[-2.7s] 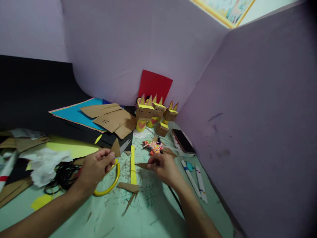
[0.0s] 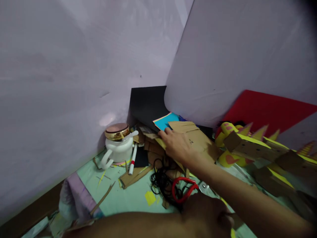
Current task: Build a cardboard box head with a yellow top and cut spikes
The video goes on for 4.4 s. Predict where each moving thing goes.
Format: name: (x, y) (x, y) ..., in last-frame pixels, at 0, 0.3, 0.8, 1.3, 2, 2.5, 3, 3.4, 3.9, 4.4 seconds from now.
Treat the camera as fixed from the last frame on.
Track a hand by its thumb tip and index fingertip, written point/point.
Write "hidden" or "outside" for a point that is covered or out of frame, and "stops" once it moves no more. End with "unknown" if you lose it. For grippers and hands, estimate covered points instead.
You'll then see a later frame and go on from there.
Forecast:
creased rectangular cardboard piece: hidden hidden hidden hidden hidden (157, 141) (156, 141) (160, 154) (268, 183) (253, 212)
small cardboard triangle: hidden hidden hidden hidden hidden hidden hidden (239, 222) (220, 181) hidden
crumpled white tissue: hidden (196, 143) (196, 144) (196, 151) stops
yellow paper sheet: (161, 143) (165, 143) (163, 139) (159, 138) (159, 134) (166, 130) (168, 132) (161, 156) stops
large black paper sheet: (149, 104) (149, 104) (149, 101) (149, 104) (150, 101) (155, 93) (151, 96) (149, 111) stops
blue paper sheet: (165, 122) (165, 122) (167, 119) (167, 120) (168, 124) (173, 117) (170, 119) (169, 125) stops
left hand: (234, 222)/(237, 222) (230, 225)/(235, 229) (234, 227)/(245, 222) (232, 226)/(242, 228) (231, 226)/(237, 228) (233, 225)/(241, 229) (234, 231)/(239, 237) (230, 224)/(225, 231) (221, 188)/(216, 195) (249, 218)/(233, 215)
right hand: (167, 145)/(160, 139) (168, 138)/(168, 133) (169, 137)/(163, 128) (167, 136)/(159, 123) (162, 147)/(159, 151) (172, 146)/(170, 145) (157, 150)/(158, 143) (163, 159)/(166, 157) (280, 198)/(263, 193) (272, 226)/(252, 220)

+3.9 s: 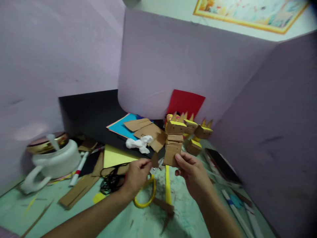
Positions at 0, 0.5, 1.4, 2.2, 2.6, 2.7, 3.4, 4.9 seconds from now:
red and yellow handled scissors: (148, 182) (148, 182) (148, 182) (148, 182) (148, 182) (148, 182) (148, 182) (157, 163)
creased rectangular cardboard piece: (173, 150) (172, 172) (172, 174) (174, 178) (179, 178) (179, 178) (173, 199) (178, 194)
left hand: (155, 164)/(153, 171) (169, 176)/(162, 180) (171, 180)/(163, 178) (175, 185)/(167, 184) (175, 180)/(170, 185) (176, 182)/(170, 188) (164, 205)/(161, 203) (169, 170)/(162, 163)
right hand: (173, 156)/(172, 157) (176, 175)/(171, 178) (175, 178)/(172, 184) (173, 183)/(169, 178) (179, 175)/(177, 176) (178, 174)/(177, 177) (171, 208)/(169, 203) (178, 192)/(175, 196)

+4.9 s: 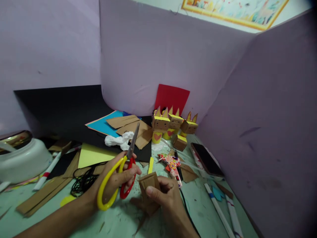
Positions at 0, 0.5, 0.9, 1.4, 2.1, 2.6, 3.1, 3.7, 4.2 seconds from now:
red and yellow handled scissors: (128, 159) (128, 165) (130, 166) (133, 176) (133, 177) (132, 174) (132, 177) stops
creased rectangular cardboard piece: (150, 190) (142, 196) (143, 196) (144, 193) (144, 193) (152, 187) (164, 178) (161, 180) (160, 181)
left hand: (138, 166)/(136, 159) (141, 177)/(137, 166) (140, 179)/(138, 168) (139, 189)/(139, 168) (138, 188)/(140, 170) (138, 179)/(137, 168) unknown
right hand: (147, 189)/(147, 193) (139, 197)/(142, 206) (139, 198)/(142, 206) (138, 197)/(143, 208) (138, 195)/(143, 207) (149, 185)/(149, 193) (162, 175)/(160, 181) (157, 178)/(156, 184) (157, 179)/(157, 190)

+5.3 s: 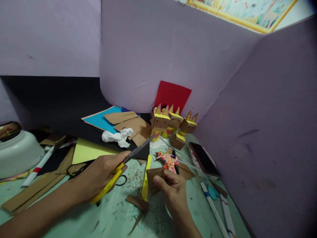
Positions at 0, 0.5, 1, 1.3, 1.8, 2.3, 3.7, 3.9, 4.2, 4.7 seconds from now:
red and yellow handled scissors: (122, 165) (126, 174) (131, 176) (130, 177) (130, 177) (130, 177) (127, 180) (127, 178) (124, 160) (136, 170)
creased rectangular cardboard piece: (155, 179) (158, 178) (156, 179) (156, 180) (156, 182) (157, 180) (154, 180) (152, 179) (145, 193) (140, 192)
left hand: (126, 165)/(134, 156) (120, 177)/(138, 167) (119, 181)/(138, 169) (115, 182)/(136, 169) (119, 176)/(135, 168) (117, 181)/(138, 169) (115, 180)/(130, 180) (118, 185)/(128, 183) (130, 176)/(133, 165) (133, 189)/(139, 175)
right hand: (154, 177)/(151, 180) (157, 175)/(154, 179) (154, 178)/(154, 187) (154, 178)/(154, 188) (154, 179)/(156, 190) (156, 178)/(155, 188) (154, 177)/(155, 186) (151, 177)/(152, 186) (141, 192)/(144, 198) (141, 193)/(143, 180)

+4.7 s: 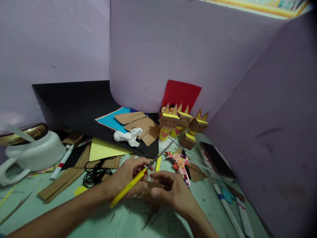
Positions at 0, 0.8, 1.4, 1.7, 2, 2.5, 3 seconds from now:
red and yellow handled scissors: (147, 168) (143, 163) stops
creased rectangular cardboard piece: (153, 189) (158, 175) (156, 171) stops
left hand: (146, 186)/(151, 173) (156, 178)/(149, 162) (153, 176)/(147, 162) (153, 176)/(147, 162) (154, 178)/(148, 164) (156, 177)/(148, 163) (153, 178)/(149, 164)
right hand: (153, 189)/(154, 178) (156, 181)/(154, 176) (155, 180)/(155, 180) (157, 178)/(158, 181) (157, 175)/(159, 181) (157, 175)/(161, 182) (154, 176)/(154, 179)

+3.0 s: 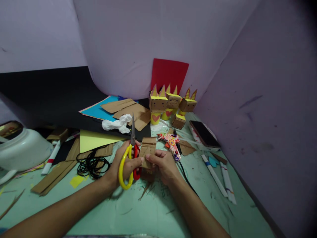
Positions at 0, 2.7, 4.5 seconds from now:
creased rectangular cardboard piece: (148, 152) (168, 143) (159, 144)
right hand: (145, 156)/(146, 158) (164, 148)/(162, 152) (156, 150)/(157, 157)

